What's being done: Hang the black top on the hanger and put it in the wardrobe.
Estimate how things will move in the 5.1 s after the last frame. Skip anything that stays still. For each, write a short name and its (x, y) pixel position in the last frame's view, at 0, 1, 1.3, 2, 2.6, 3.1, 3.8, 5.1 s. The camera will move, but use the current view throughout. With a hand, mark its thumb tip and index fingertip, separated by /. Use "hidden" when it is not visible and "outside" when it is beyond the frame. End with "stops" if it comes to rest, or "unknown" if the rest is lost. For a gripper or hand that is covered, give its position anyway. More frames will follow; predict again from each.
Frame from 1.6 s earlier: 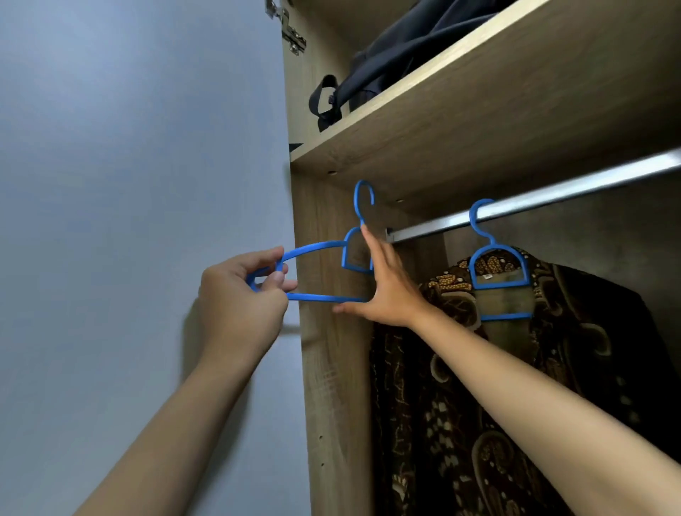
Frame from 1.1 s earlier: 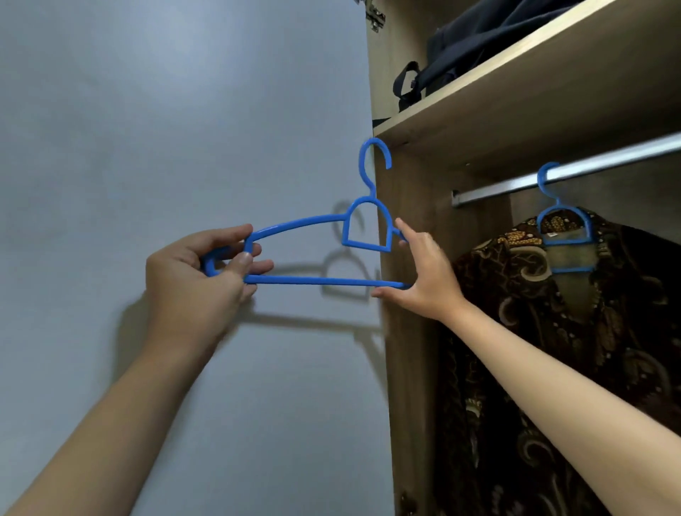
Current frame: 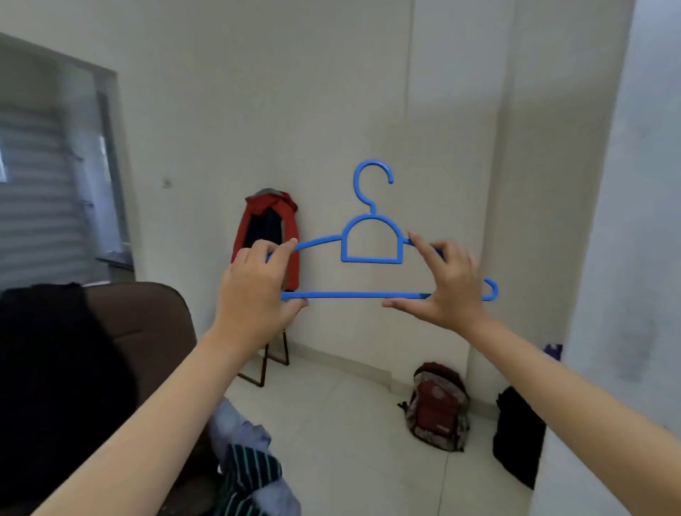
blue plastic hanger: (371, 260) (100, 285) (134, 270) (137, 282) (119, 298) (122, 294) (106, 303) (126, 273)
black long-sleeved top: (58, 388) (58, 388) (58, 388) (46, 376) (41, 390) (35, 382) (26, 375) outside
left hand: (302, 304)/(290, 245) outside (37, 327)/(9, 308) (19, 321)/(6, 309) outside outside outside outside
right hand: (384, 297)/(411, 236) (131, 311)/(144, 272) (154, 297)/(165, 264) (155, 303)/(168, 275) (145, 319)/(150, 285) (141, 313)/(155, 285) (132, 327)/(138, 290) (139, 302)/(159, 267)

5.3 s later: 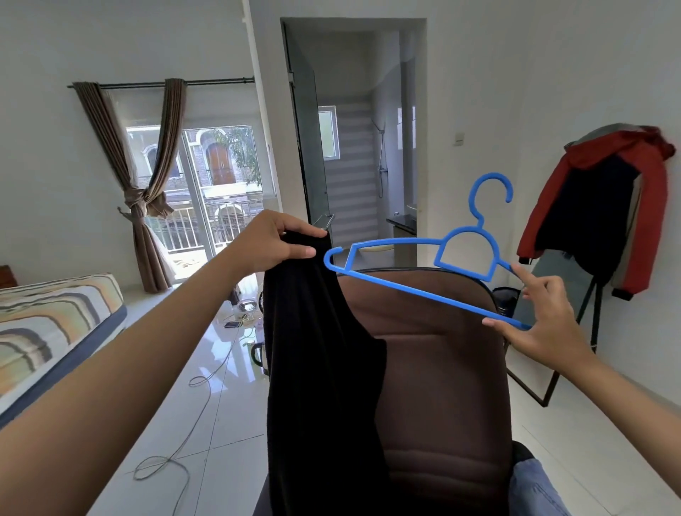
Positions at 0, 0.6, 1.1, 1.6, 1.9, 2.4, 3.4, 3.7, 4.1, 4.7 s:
blue plastic hanger: (463, 271) (453, 260) (451, 258) (451, 254) (447, 249) (444, 252) (420, 259) (429, 255) (407, 262) (360, 274)
black long-sleeved top: (325, 388) (318, 388) (309, 391) (303, 387) (305, 386) (304, 387) (320, 388) (328, 383) (317, 386) (297, 396)
left hand: (314, 253)/(324, 230) (304, 245)/(320, 226) (294, 242)/(306, 221) (287, 236)/(299, 215) (289, 237)/(300, 216) (287, 236)/(298, 214) (297, 236)/(304, 214) (302, 226)/(308, 201) (309, 231)/(317, 205) (315, 236)/(339, 218)
right hand: (481, 322)/(508, 265) (475, 316)/(499, 254) (474, 315)/(498, 254) (474, 311)/(498, 250) (469, 307)/(494, 245) (468, 309)/(492, 247) (449, 307)/(473, 251) (456, 299)/(480, 246) (434, 311)/(459, 251) (390, 321)/(416, 257)

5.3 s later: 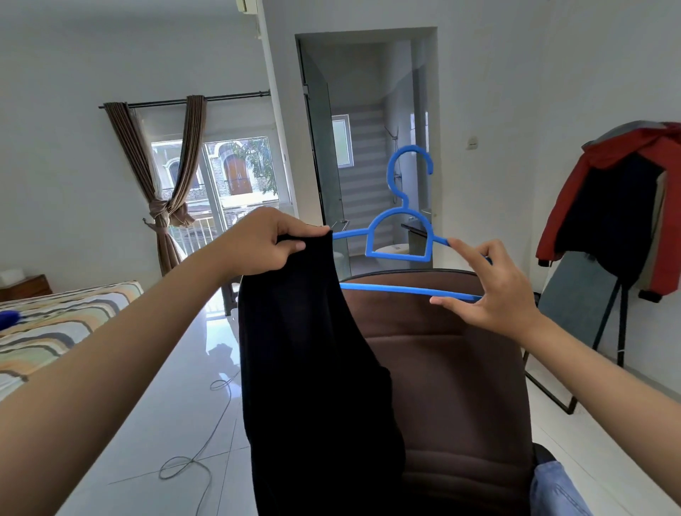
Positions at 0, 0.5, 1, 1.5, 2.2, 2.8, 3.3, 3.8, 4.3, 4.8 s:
blue plastic hanger: (398, 256) (409, 252) (443, 248) (445, 266) (448, 260) (450, 255) (449, 254) (444, 251) (441, 257) (419, 262)
black long-sleeved top: (319, 388) (331, 382) (347, 371) (352, 382) (355, 381) (355, 385) (348, 382) (352, 376) (353, 382) (333, 387)
left hand: (299, 244)/(330, 225) (299, 245)/(324, 225) (325, 239)/(345, 214) (349, 248)/(345, 245) (319, 250)/(337, 238) (334, 248)/(336, 238) (330, 239)/(330, 243) (334, 227)/(340, 225) (343, 247)/(350, 236) (356, 240)/(362, 231)
right hand: (433, 298)/(450, 234) (446, 293)/(463, 232) (478, 290)/(494, 228) (479, 307)/(499, 248) (482, 304)/(504, 244) (486, 297)/(506, 235) (484, 298)/(504, 234) (478, 297)/(499, 235) (477, 300)/(499, 235) (454, 308)/(481, 238)

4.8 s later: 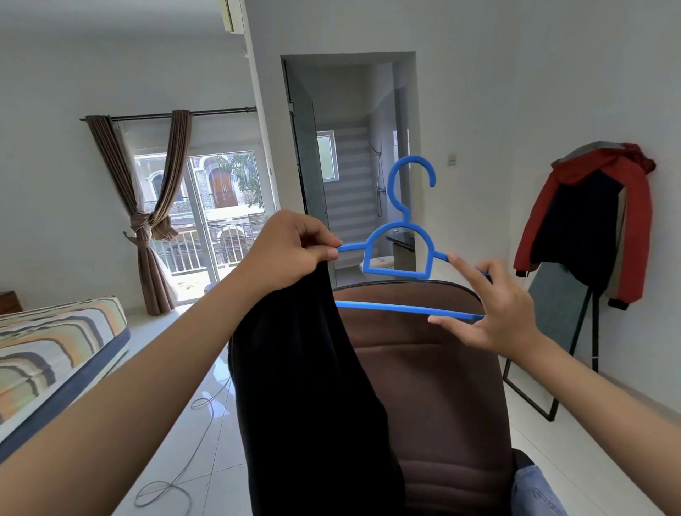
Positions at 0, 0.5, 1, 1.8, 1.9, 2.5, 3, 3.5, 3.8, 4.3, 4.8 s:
blue plastic hanger: (396, 272) (398, 269) (384, 273) (374, 257) (374, 256) (364, 256) (324, 255) (332, 260) (337, 264) (383, 285) (399, 268)
black long-sleeved top: (314, 394) (310, 391) (318, 392) (326, 380) (327, 381) (322, 387) (336, 398) (360, 391) (360, 387) (381, 416) (396, 417)
left hand: (336, 252)/(341, 244) (319, 243)/(303, 261) (341, 248)/(336, 259) (344, 239)/(349, 219) (343, 238)/(349, 223) (328, 240)/(338, 224) (287, 242)/(297, 225) (291, 248)/(300, 231) (290, 247)/(302, 228) (339, 259)/(355, 244) (300, 267)/(310, 246)
right hand: (429, 315)/(452, 250) (430, 308)/(456, 251) (423, 312)/(443, 244) (391, 362)/(391, 334) (382, 381)/(381, 362) (392, 379)/(398, 372) (446, 330)/(456, 354) (474, 307)/(482, 292) (522, 274)/(524, 263) (458, 280)/(470, 266) (455, 248)/(464, 236)

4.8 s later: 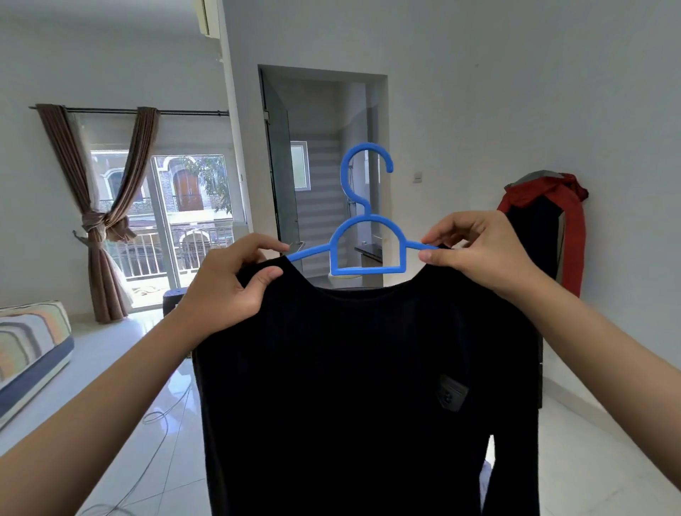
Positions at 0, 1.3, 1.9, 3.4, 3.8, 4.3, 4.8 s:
blue plastic hanger: (368, 270) (453, 382) hidden hidden hidden hidden hidden
left hand: (277, 267)/(287, 248) (268, 283)/(234, 253) unknown
right hand: (417, 255)/(424, 243) outside unknown

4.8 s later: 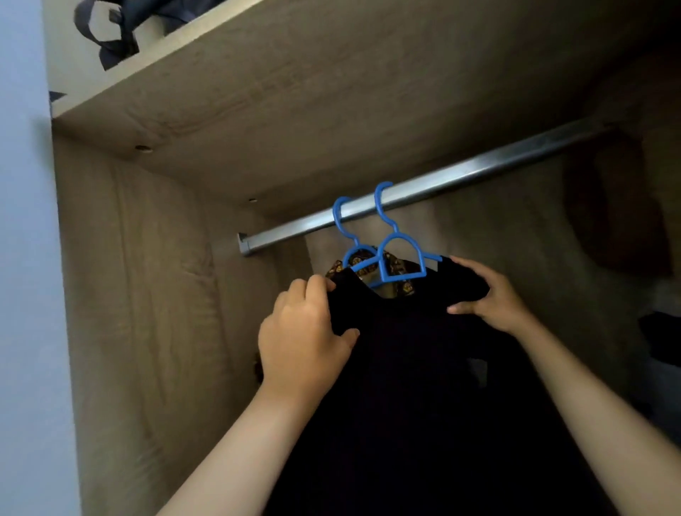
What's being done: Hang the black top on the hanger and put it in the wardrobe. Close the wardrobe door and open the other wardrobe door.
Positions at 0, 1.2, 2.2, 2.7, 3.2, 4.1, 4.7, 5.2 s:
blue plastic hanger: (403, 277) (360, 286) (411, 282) (411, 282) (411, 282) hidden hidden hidden
black long-sleeved top: (415, 410) (364, 456) hidden hidden hidden hidden hidden hidden
white wardrobe door: (30, 287) (30, 287) (30, 287) hidden hidden outside outside hidden
left hand: (359, 333)/(331, 288) (312, 352)/(290, 300) unknown
right hand: (446, 317)/(447, 261) (332, 275)/(352, 240) unknown

